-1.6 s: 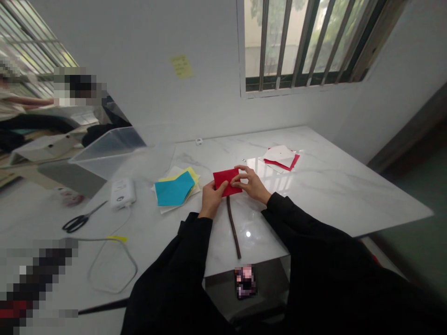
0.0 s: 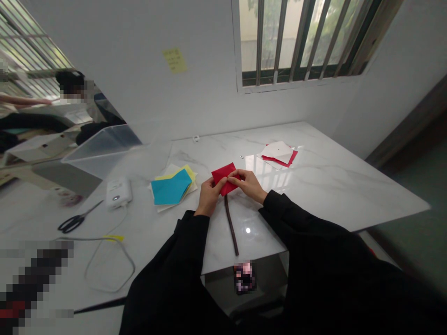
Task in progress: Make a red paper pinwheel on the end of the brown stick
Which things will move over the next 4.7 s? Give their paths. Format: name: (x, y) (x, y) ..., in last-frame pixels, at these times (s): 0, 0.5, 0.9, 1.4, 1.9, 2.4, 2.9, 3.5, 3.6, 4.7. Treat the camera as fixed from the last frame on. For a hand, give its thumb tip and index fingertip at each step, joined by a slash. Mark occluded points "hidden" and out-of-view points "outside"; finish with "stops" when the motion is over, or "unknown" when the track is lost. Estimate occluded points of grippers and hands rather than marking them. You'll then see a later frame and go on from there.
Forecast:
folded red paper: (225, 178) (227, 178) (228, 178) (228, 179) (229, 179) (228, 179) (230, 178) (235, 173) (238, 171) (245, 178)
brown stick: (230, 223) (230, 223) (230, 223) (230, 223) (230, 223) (230, 223) (230, 223) (230, 223) (230, 223) (218, 210)
left hand: (228, 177)/(227, 175) (228, 177)/(227, 174) (229, 178)/(227, 176) (230, 178)/(227, 176) (231, 179)/(228, 177) (230, 178)/(228, 175) (223, 172)/(226, 174) (223, 180)/(221, 178) (222, 182)/(220, 177) (234, 184)/(235, 180)
right hand: (228, 178)/(228, 179) (228, 178)/(232, 160) (228, 178)/(230, 172) (228, 178)/(229, 173) (228, 179)/(229, 174) (228, 180)/(228, 175) (229, 179)/(229, 176) (235, 173)/(234, 171) (237, 172)/(237, 170) (245, 178)/(245, 178)

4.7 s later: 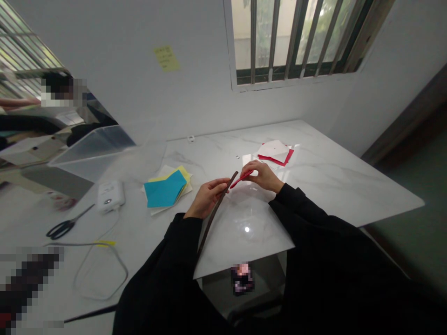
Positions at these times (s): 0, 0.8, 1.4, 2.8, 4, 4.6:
folded red paper: (241, 179) (242, 178) (239, 179) (229, 163) stops
left hand: (229, 185)/(230, 181) (231, 188)/(233, 183) (232, 190)/(235, 185) (224, 182)/(223, 176) stops
right hand: (240, 179)/(241, 178) (241, 179)/(241, 177) (241, 180)/(239, 173) (246, 194)/(239, 197) (250, 172)/(249, 160) (244, 178)/(240, 170)

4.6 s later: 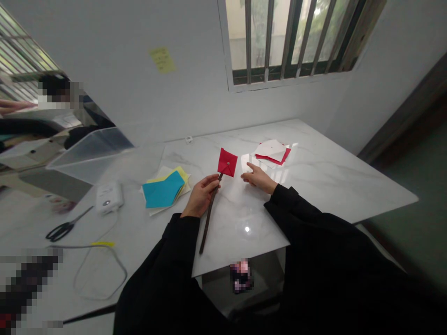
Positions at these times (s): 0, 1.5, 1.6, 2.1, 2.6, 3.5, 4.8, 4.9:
right hand: (242, 178)/(238, 170) (246, 176)/(241, 167) (242, 191)/(236, 192) (244, 177)/(240, 176) (241, 194)/(236, 196) (250, 171)/(244, 157) (248, 173)/(243, 167) (243, 184)/(238, 186)

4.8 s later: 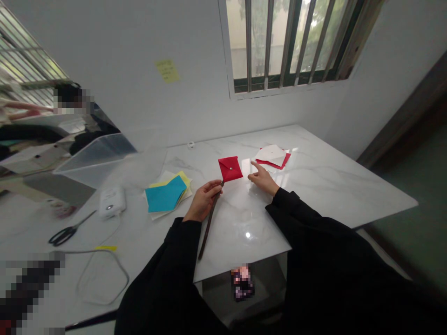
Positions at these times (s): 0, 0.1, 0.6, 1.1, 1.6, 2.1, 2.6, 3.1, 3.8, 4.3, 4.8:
folded red paper: (230, 169) (230, 169) (229, 168) (232, 169) (216, 159) (221, 160) (213, 168) (213, 172) (217, 174) stops
brown stick: (210, 215) (210, 215) (210, 215) (209, 216) (223, 204) (228, 207) (230, 212) (228, 216) (224, 226) (223, 226) (220, 227)
small metal pin: (231, 168) (230, 169) (230, 168) (233, 169) (216, 158) (221, 159) (213, 168) (213, 172) (218, 175) stops
left hand: (224, 188)/(221, 183) (223, 187)/(221, 182) (223, 187)/(220, 182) (225, 188)/(222, 183) (220, 179)/(215, 173) (218, 175)/(217, 171) (212, 169)/(213, 168) (211, 173)/(211, 171) (217, 175)/(218, 172) stops
right hand: (250, 178)/(244, 172) (245, 188)/(239, 191) (248, 177)/(243, 171) (249, 183)/(248, 190) (228, 190)/(228, 198) (223, 198)/(231, 205) (225, 208)/(232, 214) (224, 194)/(227, 198) (220, 176)/(222, 178) stops

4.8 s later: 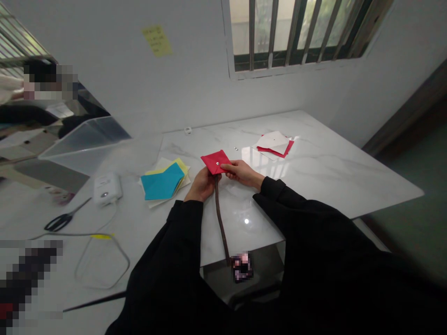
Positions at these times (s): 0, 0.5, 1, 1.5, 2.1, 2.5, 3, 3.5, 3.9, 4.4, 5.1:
folded red paper: (216, 163) (216, 163) (224, 157) (223, 161) (221, 162) (221, 164) (220, 164) (221, 165) (224, 167) stops
brown stick: (219, 215) (216, 216) (215, 211) (209, 219) (208, 223) stops
left hand: (217, 164)/(217, 163) (217, 165)/(218, 164) (212, 164)/(212, 160) (219, 162)/(215, 169) (223, 166)/(220, 169) (226, 167)/(222, 168) (225, 166)/(223, 167) (224, 166)/(223, 167) (226, 166)/(224, 170) stops
right hand: (218, 165)/(222, 169) (219, 165)/(223, 169) (225, 159)/(231, 162) (224, 163)/(227, 166) (223, 165)/(226, 166) (223, 163)/(222, 161) (223, 164)/(224, 165) (224, 166)/(223, 166) (225, 167)/(225, 168) stops

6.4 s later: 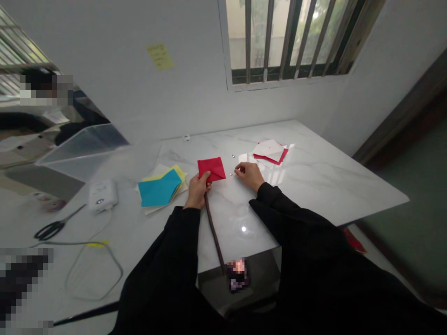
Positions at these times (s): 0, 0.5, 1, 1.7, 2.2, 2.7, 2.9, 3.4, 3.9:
folded red paper: (212, 169) (212, 168) (220, 170) (222, 171) (219, 176) (220, 172) stops
left hand: (212, 172)/(209, 175) (216, 172)/(211, 175) (221, 174)/(217, 178) (215, 172)/(213, 175) (212, 167)/(211, 175) (212, 176)/(208, 177) (214, 178)/(210, 177) (210, 171)/(203, 170) (215, 175)/(211, 166)
right hand: (235, 171)/(235, 171) (233, 166)/(230, 167) (226, 164)/(228, 157) (228, 163)/(232, 161) (224, 182)/(227, 153) (230, 165)/(226, 168) (232, 162)/(230, 168) (234, 162)/(239, 161) (232, 166)/(234, 161)

